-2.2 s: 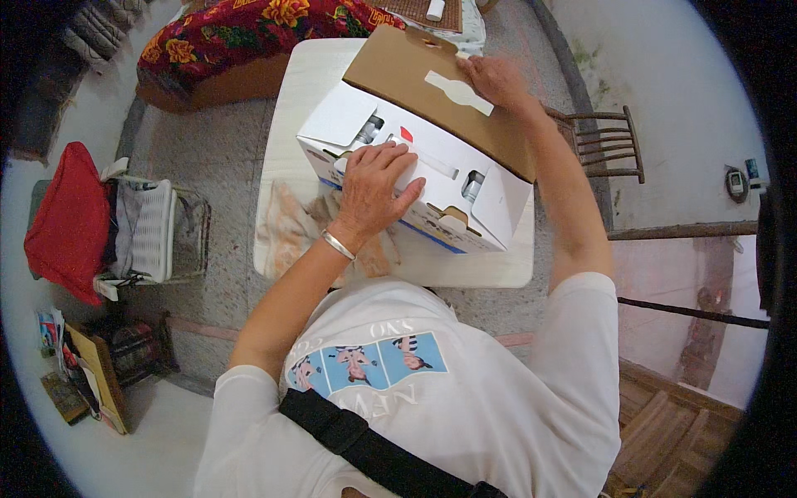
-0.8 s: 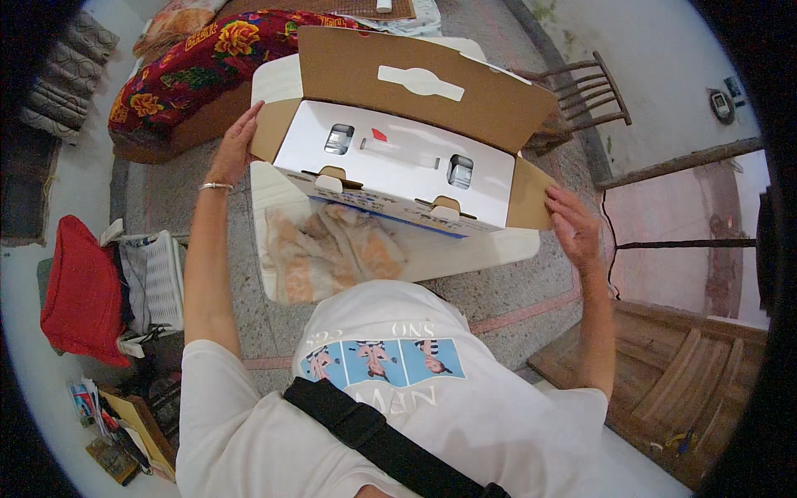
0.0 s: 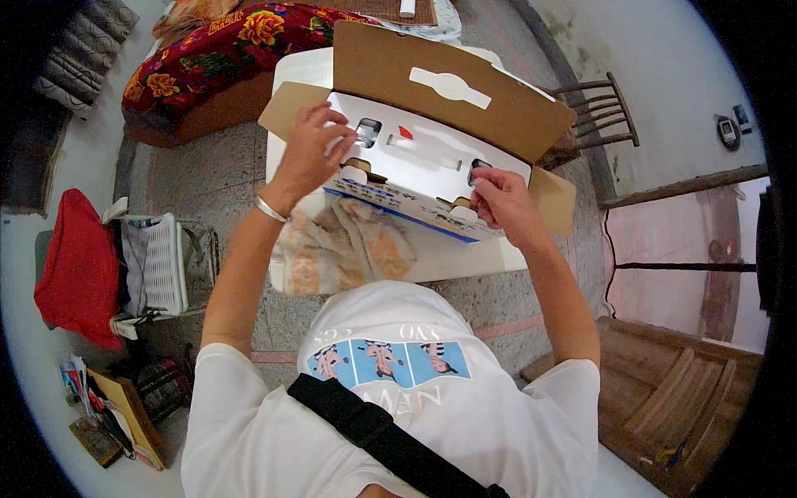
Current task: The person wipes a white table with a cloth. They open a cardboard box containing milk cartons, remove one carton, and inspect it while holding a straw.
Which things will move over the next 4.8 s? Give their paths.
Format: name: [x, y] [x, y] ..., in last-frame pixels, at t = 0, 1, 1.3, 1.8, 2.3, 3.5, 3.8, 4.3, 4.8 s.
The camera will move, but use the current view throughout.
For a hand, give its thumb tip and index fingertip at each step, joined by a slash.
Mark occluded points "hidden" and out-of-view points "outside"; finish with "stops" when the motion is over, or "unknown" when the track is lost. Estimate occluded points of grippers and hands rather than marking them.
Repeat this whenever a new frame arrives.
cardboard milk box: [421, 159] [430, 154] [430, 160] [423, 166] [422, 163] [423, 158] [424, 157] [400, 150] [392, 147]
left hand: [346, 139]/[349, 133] [382, 209]/[379, 170] [387, 186]/[384, 171] [362, 223]/[371, 211] [355, 264]/[369, 243] [407, 226]/[395, 169] [406, 225]/[396, 169] [412, 224]/[401, 172] [367, 210]/[341, 168]
right hand: [477, 181]/[472, 189] [453, 262]/[472, 213] [458, 256]/[468, 220] [449, 264]/[444, 258] [492, 250]/[483, 249] [482, 171]/[476, 148] [481, 146]/[481, 110] [448, 157]/[445, 131] [443, 166]/[437, 155]

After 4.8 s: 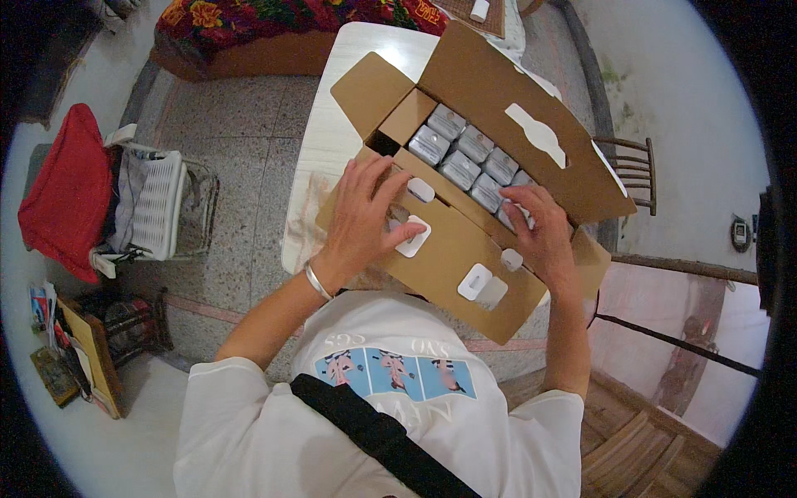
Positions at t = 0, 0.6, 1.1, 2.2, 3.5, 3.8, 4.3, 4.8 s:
cardboard milk box: [466, 171] [464, 173] [486, 189] [525, 181] [520, 188] [529, 187] [510, 185] [464, 169]
left hand: [419, 226]/[406, 175] [419, 231]/[403, 190] [410, 282]/[430, 261] [486, 201]/[487, 153] [490, 215]/[489, 203] [511, 231]/[528, 206] [454, 228]/[470, 200] [383, 236]/[390, 215]
right hand: [508, 206]/[505, 193] [478, 122]/[469, 94] [603, 219]/[627, 205] [575, 247]/[574, 251] [590, 247]/[587, 243] [579, 250]/[576, 248] [528, 254]/[541, 235] [448, 271]/[466, 242]

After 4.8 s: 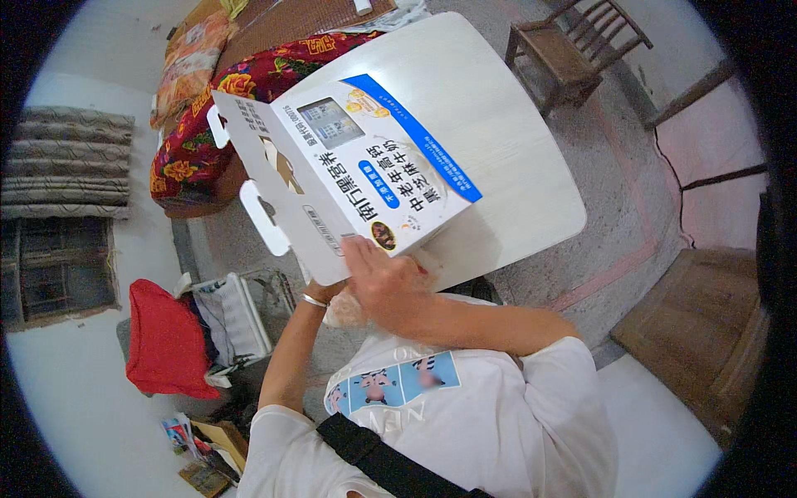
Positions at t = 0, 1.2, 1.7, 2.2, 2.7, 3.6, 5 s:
cardboard milk box: [361, 168] [375, 177] [364, 180] [348, 191] [364, 147] [369, 142] [356, 164]
left hand: [361, 259]/[359, 238] [275, 170]/[275, 162] [284, 164]/[279, 169] [255, 139]/[245, 139] [344, 230]/[354, 160] [391, 211]/[363, 156] [363, 185]/[333, 147]
right hand: [357, 272]/[350, 240] [417, 252]/[436, 201] [425, 241]/[417, 218] [461, 164]/[471, 175] [492, 114]/[487, 131] [465, 149]/[464, 93] [388, 179]/[380, 167]

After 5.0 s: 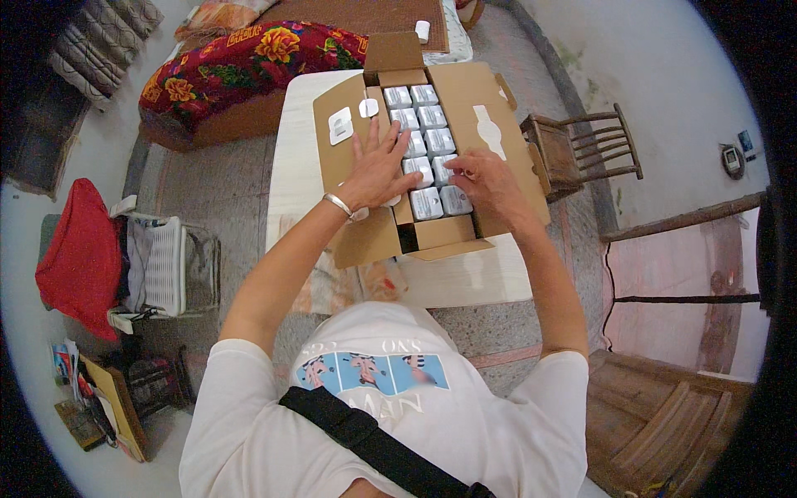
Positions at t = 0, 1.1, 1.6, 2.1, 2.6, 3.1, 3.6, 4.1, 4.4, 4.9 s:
left hand: [419, 176]/[405, 133] [409, 164]/[408, 131] [404, 168]/[408, 132] [402, 168]/[409, 132] unknown
right hand: [452, 181]/[450, 168] [438, 212]/[429, 188] [439, 212]/[426, 188] [457, 179]/[436, 166] [458, 196]/[425, 182] [457, 201]/[433, 195] [448, 167]/[420, 152] [436, 137]/[414, 120] [433, 121]/[408, 108] [443, 98]/[427, 90]

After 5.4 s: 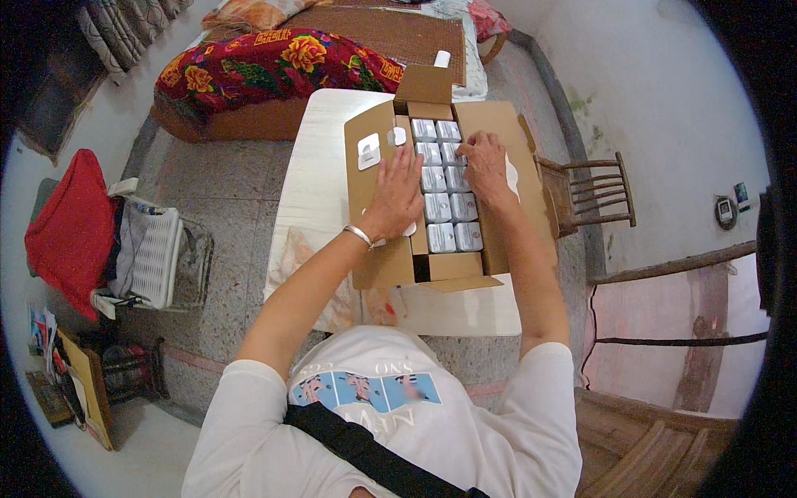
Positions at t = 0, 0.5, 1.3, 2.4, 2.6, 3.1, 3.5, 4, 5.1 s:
small white and blue milk carton: [463, 207] [463, 207] [463, 207] [463, 207] [463, 208] [460, 205] [480, 194] [468, 206] [438, 266]
right hand: [467, 158]/[459, 153] [478, 185]/[467, 177] [486, 236]/[476, 226] [470, 219]/[469, 197] [465, 218]/[461, 194] [465, 217]/[463, 193] [495, 192]/[492, 161] [523, 179]/[507, 163] [476, 231]/[463, 223]

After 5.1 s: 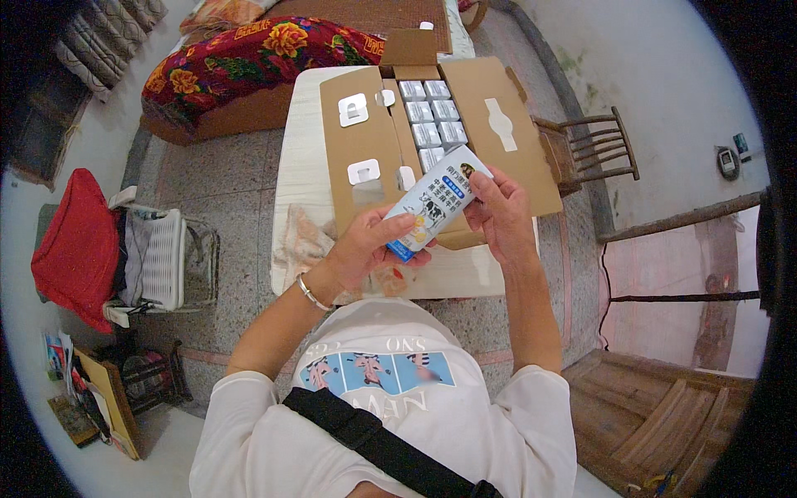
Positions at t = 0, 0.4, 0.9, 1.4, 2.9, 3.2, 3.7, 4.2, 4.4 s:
small white and blue milk carton: [435, 202] [430, 188] [436, 194] [422, 189] [403, 194] [407, 195] [387, 228] [379, 223] [373, 216]
white wrapped straw: hidden hidden hidden hidden hidden hidden [412, 243] [418, 237] [412, 225]
left hand: [408, 213]/[426, 218] [429, 230]/[415, 191] [429, 232]/[415, 192] [408, 212]/[402, 176] [409, 212]/[392, 170] [409, 225]/[388, 170] [398, 245]/[386, 197] [381, 217]/[395, 208] [374, 207]/[385, 199]
right hand: [474, 174]/[460, 170] [447, 189]/[457, 160] [461, 188]/[456, 161] [435, 186]/[435, 163] [423, 188]/[435, 199] [417, 186]/[439, 200] [410, 205]/[415, 218] [424, 207]/[422, 213] [411, 211]/[408, 219]

